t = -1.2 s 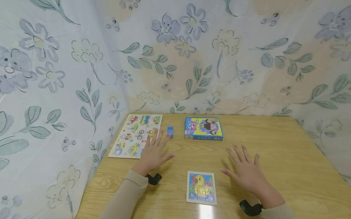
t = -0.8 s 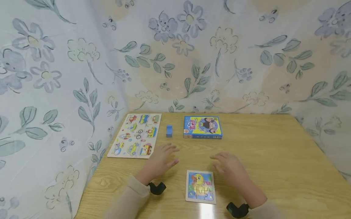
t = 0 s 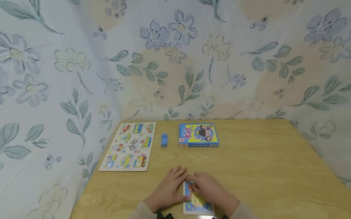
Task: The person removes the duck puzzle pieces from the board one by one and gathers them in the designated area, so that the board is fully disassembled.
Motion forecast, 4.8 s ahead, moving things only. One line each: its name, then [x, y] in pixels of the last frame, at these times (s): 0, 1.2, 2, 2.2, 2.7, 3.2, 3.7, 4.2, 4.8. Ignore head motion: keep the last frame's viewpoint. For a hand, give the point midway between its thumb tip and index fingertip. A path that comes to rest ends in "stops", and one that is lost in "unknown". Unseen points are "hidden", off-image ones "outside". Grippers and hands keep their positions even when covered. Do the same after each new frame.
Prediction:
blue corner puzzle piece with orange beak tip: hidden hidden [186, 176] [187, 175] [190, 176] [192, 168] [217, 166] stops
yellow duck head puzzle piece: [194, 184] [194, 184] [194, 184] [194, 184] [194, 184] [194, 184] [194, 184] [189, 173] [193, 172]
square wooden duck puzzle board: [198, 198] [194, 187] [194, 187] [195, 187] [194, 187] [194, 187] [192, 183] stops
left hand: [192, 187] [188, 178] [187, 178] [188, 179] [187, 179] [188, 178] [185, 177] stops
right hand: [189, 186] [185, 179] [185, 176] [185, 176] [189, 178] [194, 167] [217, 164] [190, 175] [190, 176]

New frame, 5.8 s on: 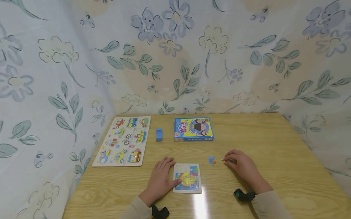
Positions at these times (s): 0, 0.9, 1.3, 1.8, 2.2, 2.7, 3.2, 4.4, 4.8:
blue sky corner puzzle piece: [194, 170] [194, 170] [195, 171] [197, 170] [232, 152] [240, 159] [238, 158] stops
blue and orange edge puzzle piece: [179, 176] [179, 176] [179, 176] [179, 176] [179, 176] [179, 176] [179, 176] [180, 177] [192, 169]
right hand: [225, 163] [191, 172] [190, 173] [191, 172] [229, 154] [239, 160] [218, 156] [177, 180] [191, 171]

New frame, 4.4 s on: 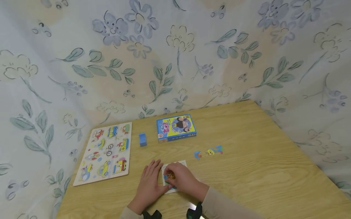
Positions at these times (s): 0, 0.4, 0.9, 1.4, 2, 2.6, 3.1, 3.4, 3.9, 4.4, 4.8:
blue and orange edge puzzle piece: [168, 176] [179, 166] [204, 170] [199, 167] stops
yellow duck body puzzle piece: [176, 176] [176, 176] [176, 176] [176, 176] [176, 175] [196, 157] [215, 164] stops
pink and yellow duck tail puzzle piece: [184, 173] [184, 173] [184, 173] [184, 173] [184, 173] [184, 173] [184, 173] [184, 173] [182, 173] [191, 162] [221, 161]
right hand: [166, 179] [178, 168] [202, 174] [195, 169] [173, 177] [195, 159] [215, 164] [211, 162] [182, 174] [192, 163] [222, 160]

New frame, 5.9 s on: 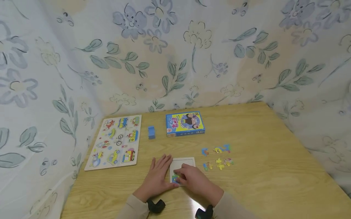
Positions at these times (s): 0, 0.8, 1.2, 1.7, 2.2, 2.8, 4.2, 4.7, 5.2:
blue and green corner puzzle piece: [175, 179] [177, 179] [176, 179] [177, 180] [177, 178] [179, 178] [211, 181] stops
right hand: [175, 178] [176, 182] [175, 179] [176, 182] [175, 179] [176, 178] [206, 183] [182, 176] [183, 181]

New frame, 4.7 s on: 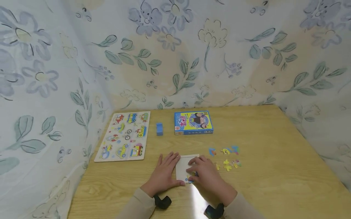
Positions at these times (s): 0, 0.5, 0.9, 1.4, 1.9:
yellow and blue edge puzzle piece: [190, 178] [192, 178] [218, 164] [233, 182] [232, 185]
right hand: [189, 176] [190, 181] [215, 167] [230, 185] unknown

